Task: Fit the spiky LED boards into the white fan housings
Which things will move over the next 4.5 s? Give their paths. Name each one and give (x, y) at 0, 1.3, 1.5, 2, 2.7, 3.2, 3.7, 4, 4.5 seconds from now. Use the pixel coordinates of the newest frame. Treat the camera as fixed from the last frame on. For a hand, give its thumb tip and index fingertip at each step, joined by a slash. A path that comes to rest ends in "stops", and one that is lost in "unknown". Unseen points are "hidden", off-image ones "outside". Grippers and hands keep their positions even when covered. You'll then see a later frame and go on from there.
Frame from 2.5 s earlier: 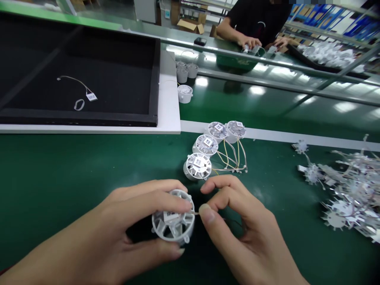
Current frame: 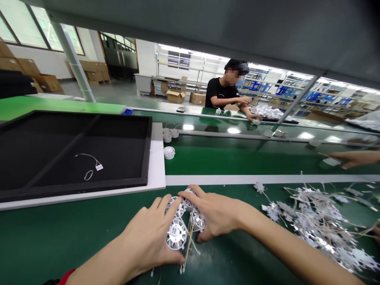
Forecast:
white fan housing with LED board: (173, 207) (184, 122) (183, 117) (180, 125) (183, 124) stops
bunch of white fan housings with LED boards: (185, 218) (189, 119) (186, 114) (183, 122) (192, 125) stops
white round fan housing: (175, 133) (175, 133) (175, 133) (175, 133) (174, 137) (188, 158) (195, 163) (204, 170) (187, 216)
white round fan housing: (166, 132) (166, 132) (166, 132) (166, 132) (168, 135) (172, 141) (179, 149) (185, 157) (165, 211)
white round fan housing: (167, 138) (167, 138) (167, 138) (167, 138) (170, 140) (185, 163) (188, 167) (195, 173) (173, 245)
white round fan housing: (169, 153) (169, 153) (169, 153) (169, 153) (169, 153) (169, 153) (167, 173) (164, 191) (156, 251)
left hand: (177, 260)/(180, 199) (186, 125)/(188, 115) (184, 121)/(188, 108) (180, 126)/(181, 121) (172, 140)/(174, 136) (182, 163)/(184, 156) (187, 174)/(185, 166) (188, 187)/(189, 171) (173, 277)/(176, 216)
right hand: (202, 248)/(177, 193) (188, 121)/(186, 113) (187, 119)/(185, 109) (182, 124)/(182, 121) (173, 137)/(172, 133) (185, 160)/(185, 156) (189, 174)/(189, 166) (193, 189)/(191, 170) (186, 254)/(181, 205)

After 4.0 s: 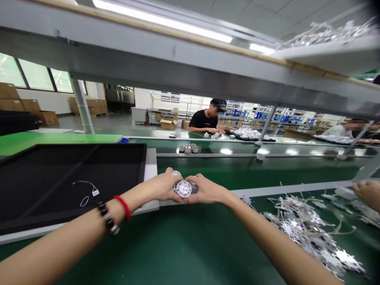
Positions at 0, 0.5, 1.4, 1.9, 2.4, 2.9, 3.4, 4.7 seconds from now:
white round fan housing: (193, 187) (179, 233) (184, 225) (188, 249) (176, 246) (176, 248) (175, 245) (171, 242)
white round fan housing: (176, 176) (158, 231) (161, 238) (156, 224) stops
white round fan housing: (184, 188) (166, 260) (153, 257) stops
white round fan housing: (157, 212) (149, 268) (145, 269) hidden hidden hidden hidden hidden
left hand: (179, 202)/(180, 188) outside/(169, 234) (171, 236)/(174, 234) (188, 272)/(193, 222) (180, 249)/(181, 238) (180, 245)/(181, 238) (180, 248)/(182, 248) (179, 223)/(182, 227)
right hand: (183, 204)/(182, 187) (179, 269)/(174, 221) (192, 214)/(189, 223) (189, 227)/(187, 237) (191, 232)/(193, 245) (196, 239)/(199, 250) (245, 209)/(250, 207) (180, 241)/(183, 226)

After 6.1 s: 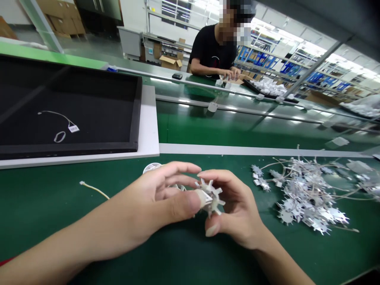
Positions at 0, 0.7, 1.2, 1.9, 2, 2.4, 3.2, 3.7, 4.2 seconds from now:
spiky LED board with QR label: (210, 197) (195, 190) (189, 191) (190, 196) (190, 198) (190, 196) (191, 197) (191, 201) (190, 205)
left hand: (206, 188)/(201, 171) (215, 211)/(207, 187) (197, 216)/(197, 179) (200, 216)/(190, 196) (201, 222)/(190, 197) (210, 212)/(195, 190) (203, 199)/(208, 187) (200, 210)/(207, 196) (196, 212)/(204, 207)
right hand: (199, 235)/(196, 179) (183, 212)/(187, 177) (197, 186)/(194, 181) (195, 188)/(192, 198) (197, 188)/(194, 199) (200, 190)/(194, 195) (195, 193)/(200, 206) (194, 194)/(202, 210) (194, 192)/(202, 210)

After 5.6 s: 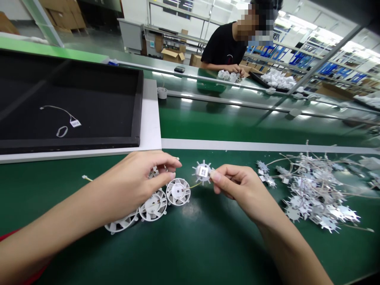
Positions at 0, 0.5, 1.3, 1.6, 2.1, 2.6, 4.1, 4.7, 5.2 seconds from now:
white round fan housing: (178, 192) (180, 196) (182, 197) (183, 197) (184, 196) (183, 196) (194, 195) (197, 213) (195, 204)
spiky LED board with QR label: (203, 172) (188, 196) (185, 195) (185, 195) (185, 195) (184, 195) (191, 187) (192, 200) (190, 193)
left hand: (179, 176)/(179, 170) (178, 204)/(180, 189) (187, 206)/(186, 190) (186, 205)/(184, 191) (186, 205)/(187, 188) (186, 207)/(187, 190) (195, 209)/(200, 176) (192, 220)/(214, 192) (190, 215)/(205, 180)
right hand: (203, 175)/(214, 193) (189, 193)/(208, 211) (185, 195)/(204, 208) (190, 192)/(199, 201) (196, 196)/(193, 205) (197, 197)/(193, 203) (209, 201)/(210, 196) (202, 214)/(198, 198) (216, 196)/(212, 202)

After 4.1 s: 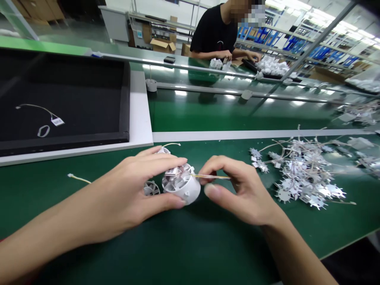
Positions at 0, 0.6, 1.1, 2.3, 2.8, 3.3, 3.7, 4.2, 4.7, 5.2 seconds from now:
white round fan housing: (181, 184) (182, 202) (180, 193) (184, 162) (180, 159) (178, 156) (181, 158) (182, 162) (185, 176) (181, 176)
spiky LED board with QR label: (179, 177) (179, 190) (177, 183) hidden hidden hidden hidden hidden (183, 175) (180, 173)
left hand: (183, 198)/(189, 166) (180, 209)/(200, 180) (178, 204)/(192, 169) (168, 180)/(193, 173) (170, 174)/(194, 166) (166, 169)/(190, 163) (171, 171)/(189, 165) (166, 176)/(194, 174) (182, 181)/(197, 166) (183, 179)/(199, 167)
right hand: (196, 189)/(198, 184) (190, 202)/(184, 186) (202, 184)/(198, 190) (208, 178)/(203, 187) (212, 171)/(201, 183) (207, 174)/(201, 181) (197, 171)/(204, 186) (195, 171)/(204, 189) (207, 165)/(209, 178) (206, 168)/(202, 176)

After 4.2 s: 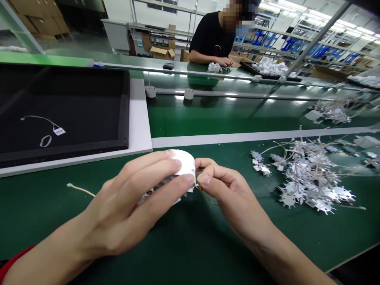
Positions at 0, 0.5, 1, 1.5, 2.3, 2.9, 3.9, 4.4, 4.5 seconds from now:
white round fan housing: (179, 169) (182, 184) (178, 184) (177, 187) (195, 156) stops
white round fan housing: (155, 161) (155, 161) (155, 161) (155, 161) (155, 161) (155, 166) (159, 177) (156, 181) (158, 181)
spiky LED board with QR label: hidden (179, 183) (177, 181) (177, 183) (196, 151) (192, 154) stops
left hand: (162, 184)/(189, 183) (178, 190)/(192, 174) (179, 188)/(194, 175) (176, 189)/(186, 180) (148, 159)/(155, 149) (156, 177)/(165, 151) (167, 187)/(170, 171) (163, 190)/(168, 171) (162, 190)/(168, 171)
right hand: (191, 179)/(201, 198) (203, 173)/(205, 185) (203, 175)/(198, 184) (185, 197)/(182, 176) (200, 162)/(197, 151) (195, 165)/(195, 148) (178, 182)/(175, 186) (181, 179)/(178, 186) (181, 180)/(179, 187)

